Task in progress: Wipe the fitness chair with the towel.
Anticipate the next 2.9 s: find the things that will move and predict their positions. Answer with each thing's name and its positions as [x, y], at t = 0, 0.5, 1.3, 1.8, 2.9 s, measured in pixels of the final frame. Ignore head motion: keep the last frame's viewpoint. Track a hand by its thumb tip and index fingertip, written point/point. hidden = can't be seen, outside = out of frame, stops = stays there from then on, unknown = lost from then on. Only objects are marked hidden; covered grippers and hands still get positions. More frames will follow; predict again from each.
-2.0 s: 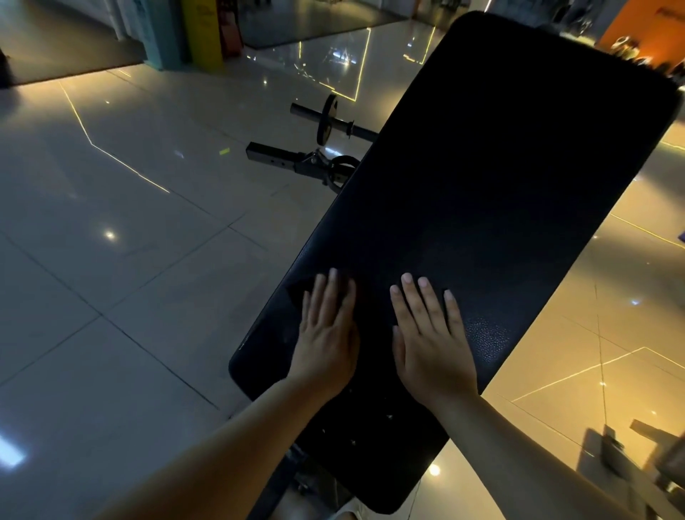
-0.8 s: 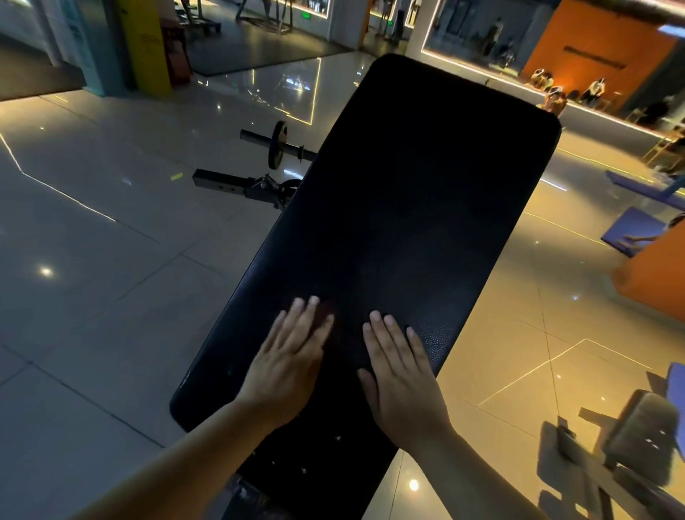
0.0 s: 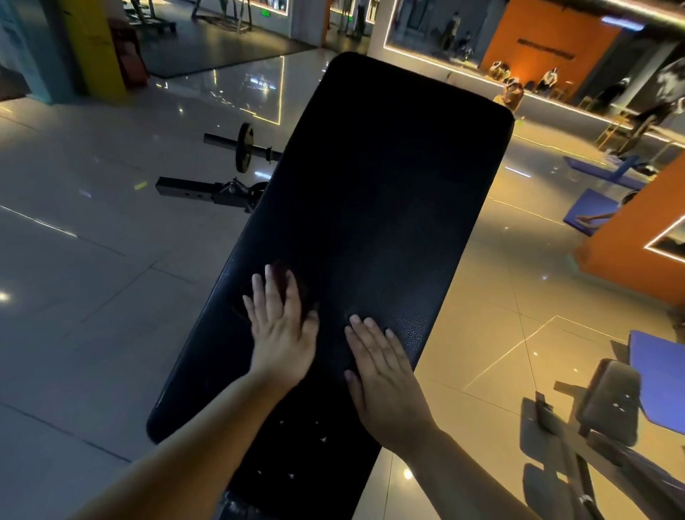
dark brown towel: [279, 294] [330, 323] [388, 299] [391, 306] [430, 244]
left hand: [311, 306]/[287, 267] [322, 332]/[343, 312] [336, 343]/[336, 299] [338, 350]/[332, 304] [428, 304]/[399, 267]
right hand: [352, 367]/[351, 328] [332, 362]/[349, 322] [399, 324]/[390, 277] [397, 334]/[386, 286] [431, 252]/[410, 218]

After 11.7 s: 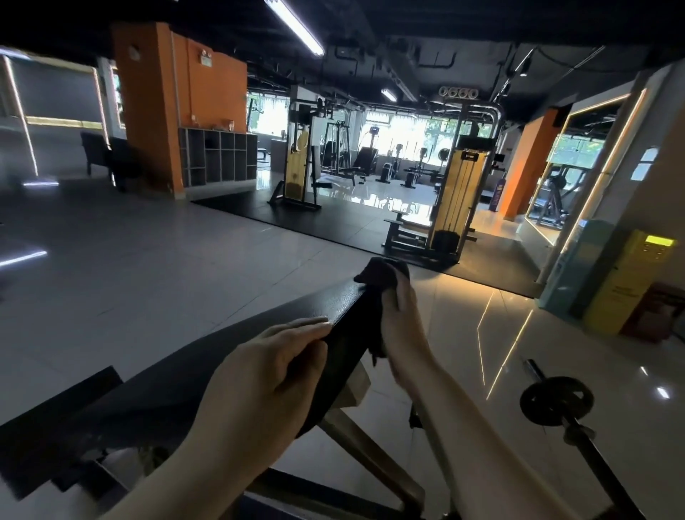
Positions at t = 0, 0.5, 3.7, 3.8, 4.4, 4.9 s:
dark brown towel: [378, 295] [323, 352] hidden [202, 432] [171, 417] [180, 419]
left hand: [327, 342]/[341, 315] [274, 345]/[296, 311] unknown
right hand: [385, 285]/[381, 262] [349, 313]/[334, 286] unknown

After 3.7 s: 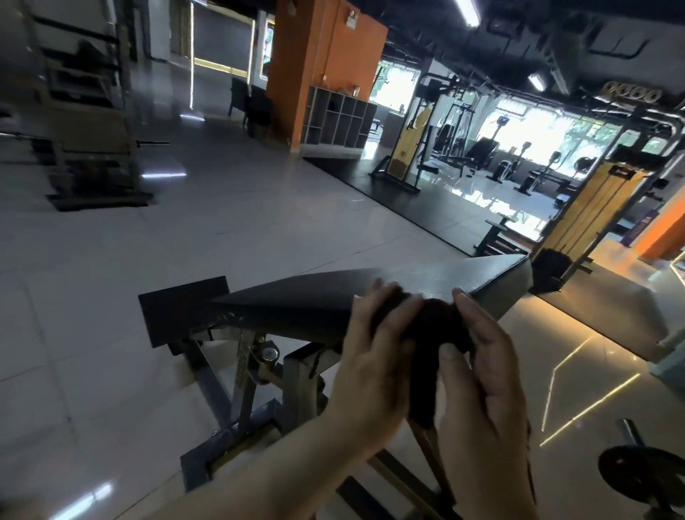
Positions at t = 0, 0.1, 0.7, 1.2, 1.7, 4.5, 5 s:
dark brown towel: hidden [355, 331] [316, 316] [324, 320] [316, 317] [271, 307] [289, 290]

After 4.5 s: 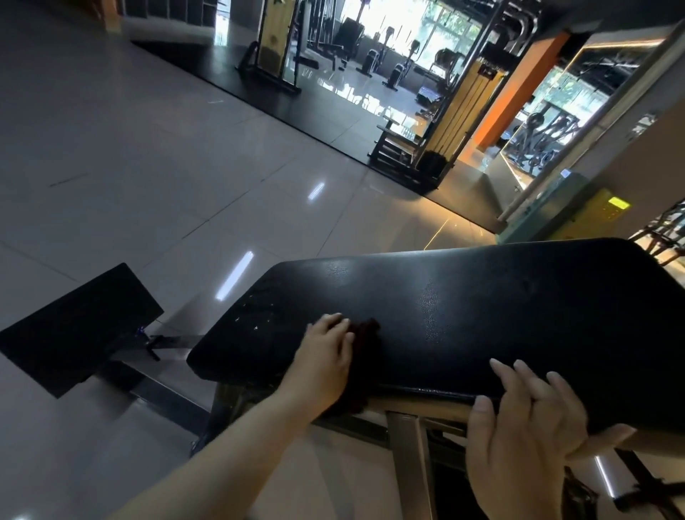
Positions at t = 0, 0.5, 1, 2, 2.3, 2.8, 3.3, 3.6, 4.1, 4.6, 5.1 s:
dark brown towel: [355, 359] [382, 335] [400, 329] [351, 297] [320, 305] [365, 300] [373, 300] [376, 287] [318, 294] [301, 278] [329, 259]
left hand: [349, 334]/[348, 315] [380, 333]/[391, 309] [392, 325]/[411, 306] [356, 292]/[364, 270] [314, 307]/[329, 281] [357, 305]/[383, 285] [368, 313]/[393, 289] [372, 288]/[386, 263] [319, 297]/[327, 272] [307, 283]/[316, 261] [322, 259]/[332, 244]
right hand: [487, 398]/[508, 374] [408, 373]/[432, 348] [408, 379]/[420, 355] [356, 330]/[386, 314] [353, 330]/[384, 310] [377, 325]/[413, 312] [368, 324]/[394, 312] [373, 327]/[400, 314] [321, 297]/[347, 272] [314, 309]/[345, 297] [315, 298]/[346, 282]

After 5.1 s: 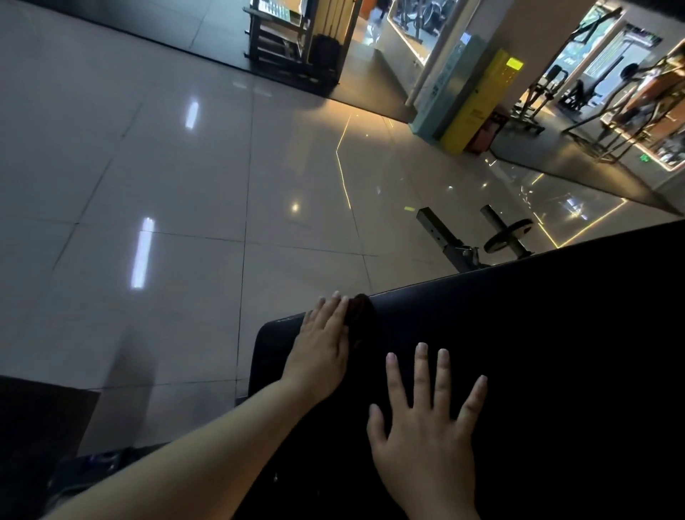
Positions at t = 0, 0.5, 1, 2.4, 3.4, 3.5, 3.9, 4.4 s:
dark brown towel: [351, 319] [342, 321] [361, 316] [354, 316] [355, 370] [328, 343] [333, 384] [355, 396]
left hand: [344, 326]/[344, 293] [343, 331]/[342, 296] [355, 327]/[355, 288] [355, 324]/[353, 290] [340, 383]/[360, 349] [318, 351]/[329, 318] [329, 392]/[338, 353] [359, 417]/[362, 366]
right hand: [378, 410]/[401, 360] [373, 408]/[397, 359] [372, 410]/[398, 360] [403, 414]/[417, 384] [402, 432]/[405, 388] [402, 423]/[403, 384] stops

